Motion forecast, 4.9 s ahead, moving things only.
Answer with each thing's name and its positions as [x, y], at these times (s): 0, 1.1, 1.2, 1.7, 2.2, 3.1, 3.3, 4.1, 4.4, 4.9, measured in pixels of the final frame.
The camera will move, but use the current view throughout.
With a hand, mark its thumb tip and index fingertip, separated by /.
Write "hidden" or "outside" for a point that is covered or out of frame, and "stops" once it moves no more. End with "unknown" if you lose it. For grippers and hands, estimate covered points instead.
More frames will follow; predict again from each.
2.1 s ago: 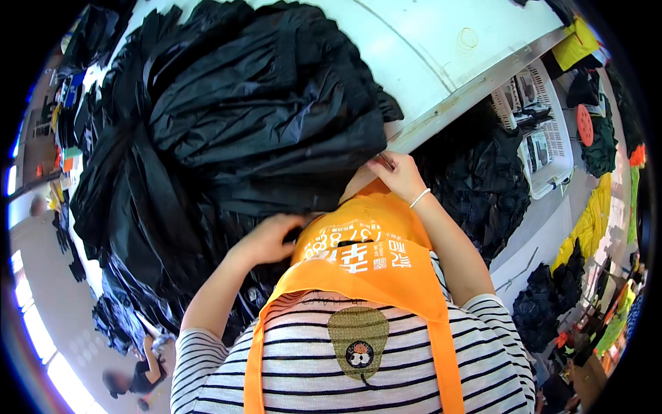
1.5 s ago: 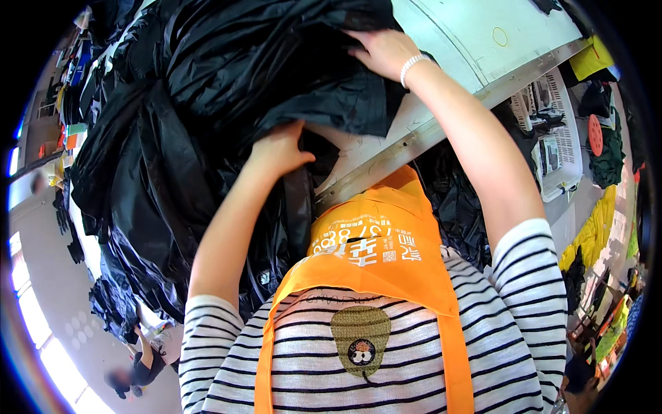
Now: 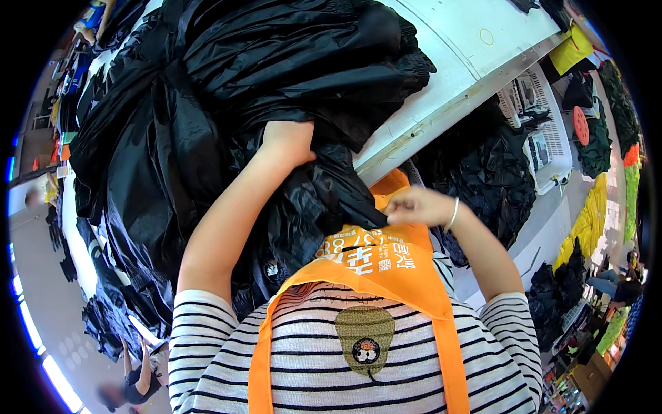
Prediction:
metal thread snips: hidden [398, 188] [412, 192] [433, 152] [445, 160] [416, 174] [409, 174] [437, 167] [410, 199] [408, 177]
black elastic-waist pants: [329, 191] [344, 206] [347, 208] [368, 170] [393, 172] [390, 162] [388, 162] [389, 172] [385, 189] [377, 191]
left hand: [313, 155]/[307, 111] [261, 154]/[269, 103] [261, 150]/[269, 107] [313, 232]/[293, 229] [384, 168]/[374, 165] [387, 151]/[386, 159] [386, 152]/[387, 158] [387, 218]/[381, 209] [374, 178]/[366, 149] [365, 198]/[363, 167]
right hand: [390, 209]/[390, 208] [374, 198]/[360, 169] [389, 193]/[380, 166] [406, 156]/[413, 165] [425, 157]/[421, 168] [417, 183]/[422, 169] [410, 185]/[414, 169] [413, 168]/[412, 170] [391, 207]/[392, 201] [382, 185]/[382, 174]

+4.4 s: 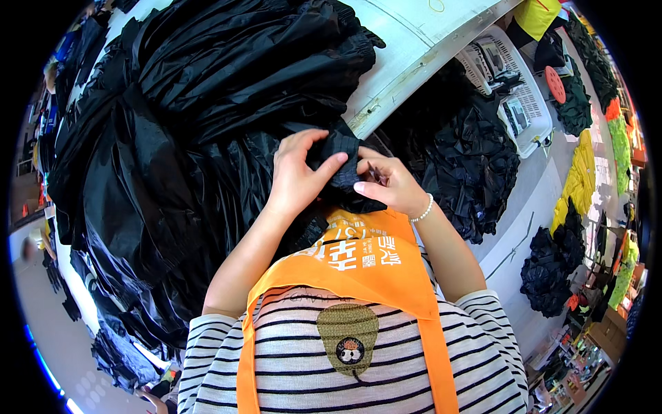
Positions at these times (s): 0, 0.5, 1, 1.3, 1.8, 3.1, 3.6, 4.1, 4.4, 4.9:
metal thread snips: [374, 174] [372, 153] [361, 154] [349, 155] hidden [338, 159] [335, 156] [324, 143] [337, 135] [334, 134]
black elastic-waist pants: [333, 160] [333, 167] [333, 173] [333, 178] [331, 171] [311, 173] [306, 185] [308, 188] [314, 190] [311, 186]
left hand: [335, 159]/[321, 131] [331, 181]/[323, 151] [325, 168]/[322, 156] [324, 168]/[325, 156] [318, 167]/[312, 159] [300, 152]/[291, 139] [284, 166]/[291, 151] [301, 170]/[301, 160] [310, 169]/[310, 159] [301, 155]/[302, 150]
right hand: [356, 184]/[357, 179] [345, 165]/[345, 155] [359, 162]/[364, 148] [350, 163]/[353, 153] [346, 145]/[350, 152] [311, 170]/[313, 141] [314, 163]/[305, 149] [307, 147]/[301, 148] [309, 144]/[305, 147] [306, 144]/[305, 136]

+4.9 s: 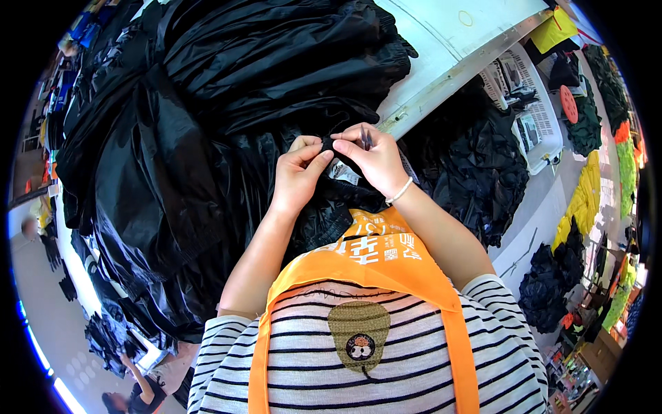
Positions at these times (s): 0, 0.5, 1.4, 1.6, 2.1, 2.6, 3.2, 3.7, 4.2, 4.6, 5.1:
metal thread snips: [365, 138] [371, 125] [355, 147] [357, 145] [348, 142] [346, 145] [366, 153] [390, 149] [408, 147] [381, 152] [395, 141]
black elastic-waist pants: [338, 186] [335, 185] [335, 184] [335, 186] [333, 186] [335, 189] [338, 190] [325, 200] [292, 239] [308, 228] hidden
black elastic-waist pants: hidden hidden hidden hidden hidden hidden [313, 116] [313, 116] [313, 116] [321, 129] [331, 117]
left hand: [331, 155]/[332, 150] [324, 152]/[329, 147] [320, 149]/[328, 144] [320, 149]/[328, 144] [325, 153]/[330, 147] [329, 156]/[334, 149] [325, 157]/[333, 154] [295, 166]/[292, 182] [315, 218]/[305, 213] [341, 145]/[340, 142] [361, 150]/[353, 137]
right hand: [337, 145]/[336, 136] [348, 128]/[346, 131] [347, 150]/[350, 141] [353, 152]/[360, 144] [339, 149]/[346, 141] [338, 151]/[343, 143] [343, 164]/[341, 144] [341, 196]/[331, 161] [395, 150]/[390, 162] [360, 165]/[367, 160] [372, 148]/[372, 128]

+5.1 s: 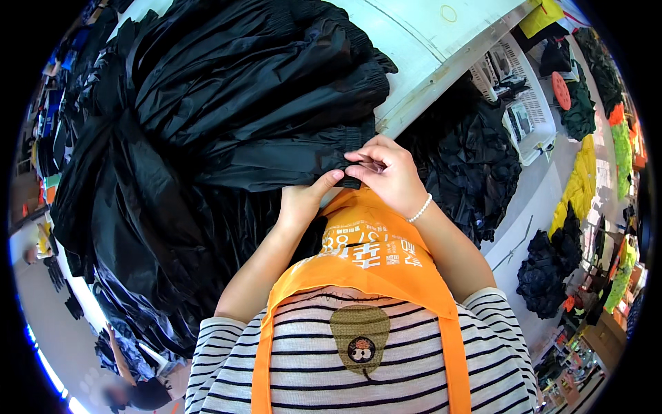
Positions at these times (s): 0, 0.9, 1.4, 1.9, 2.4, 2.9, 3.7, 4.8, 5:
metal thread snips: [372, 165] [351, 171] [369, 146] [366, 199] [354, 207] [381, 175] [375, 174] [382, 143] [377, 170]
black elastic-waist pants: [300, 160] [292, 174] [285, 181] [290, 208] [299, 196] [303, 207] [288, 192] [289, 196] [294, 195]
left hand: [339, 175]/[331, 161] [340, 186]/[336, 174] [336, 189]/[330, 173] [304, 260]/[293, 242] [323, 202]/[316, 184] [280, 155]/[285, 132] [350, 185]/[340, 176] [342, 179]/[333, 179] [340, 178]/[335, 176]
right hand: [349, 174]/[349, 153] [348, 181]/[359, 169] [368, 153]/[373, 150] [341, 208]/[350, 201] [345, 193]/[346, 207] [357, 178]/[360, 193] [355, 182]/[362, 180] [359, 152]/[359, 159] [353, 175]/[355, 172]

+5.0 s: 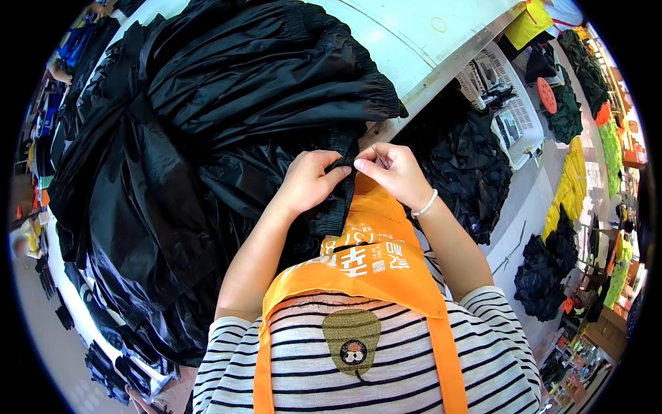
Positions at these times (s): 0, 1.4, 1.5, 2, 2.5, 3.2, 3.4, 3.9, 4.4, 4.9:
metal thread snips: [380, 161] [360, 159] [361, 161] [356, 165] [364, 162] [381, 166] [366, 167] [367, 156] [357, 177] [372, 171]
left hand: [344, 171]/[338, 170] [341, 169]/[338, 173] [344, 169]/[338, 172] [344, 173]/[341, 172] [347, 174]/[344, 168] [345, 172]/[342, 169] [345, 174]/[347, 169] [347, 175]/[347, 169] [343, 182]/[330, 183] [341, 174]/[322, 179]
right hand: [357, 166]/[358, 165] [359, 167]/[366, 159] [357, 169]/[364, 159] [353, 171]/[359, 166] [347, 169]/[350, 166] [381, 175]/[385, 166] [366, 175]/[370, 168] [367, 163]/[370, 157] [365, 175]/[366, 170] [376, 173]/[377, 171]

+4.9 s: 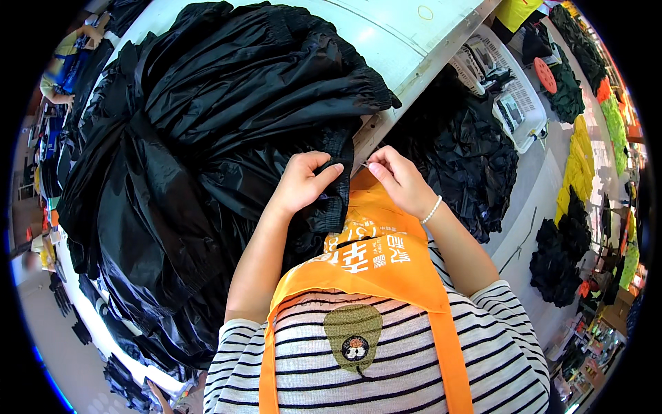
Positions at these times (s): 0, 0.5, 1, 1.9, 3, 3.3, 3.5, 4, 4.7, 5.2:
metal thread snips: [369, 165] [372, 161] [359, 167] [353, 127] [381, 165] [385, 156] [379, 153] [346, 155] [342, 177] [310, 181]
black elastic-waist pants: [300, 176] [299, 176] [289, 179] [268, 179] [300, 184] [298, 190] [291, 198] [284, 195] [281, 203] [285, 206]
left hand: [338, 170]/[321, 176] [340, 172]/[329, 177] [280, 212]/[295, 193] [222, 156]/[237, 150] [280, 201]/[280, 180] [282, 224]/[290, 211] [253, 268]/[262, 266] [288, 245]/[272, 242] [279, 208]/[278, 185] [278, 202]/[274, 195]
right hand: [373, 166]/[374, 163] [361, 165]/[366, 163] [335, 175]/[333, 149] [330, 134]/[337, 131] [358, 178]/[365, 177] [363, 165]/[361, 166] [363, 153]/[354, 144] [318, 173]/[309, 157] [315, 200]/[305, 176] [312, 190]/[320, 177]

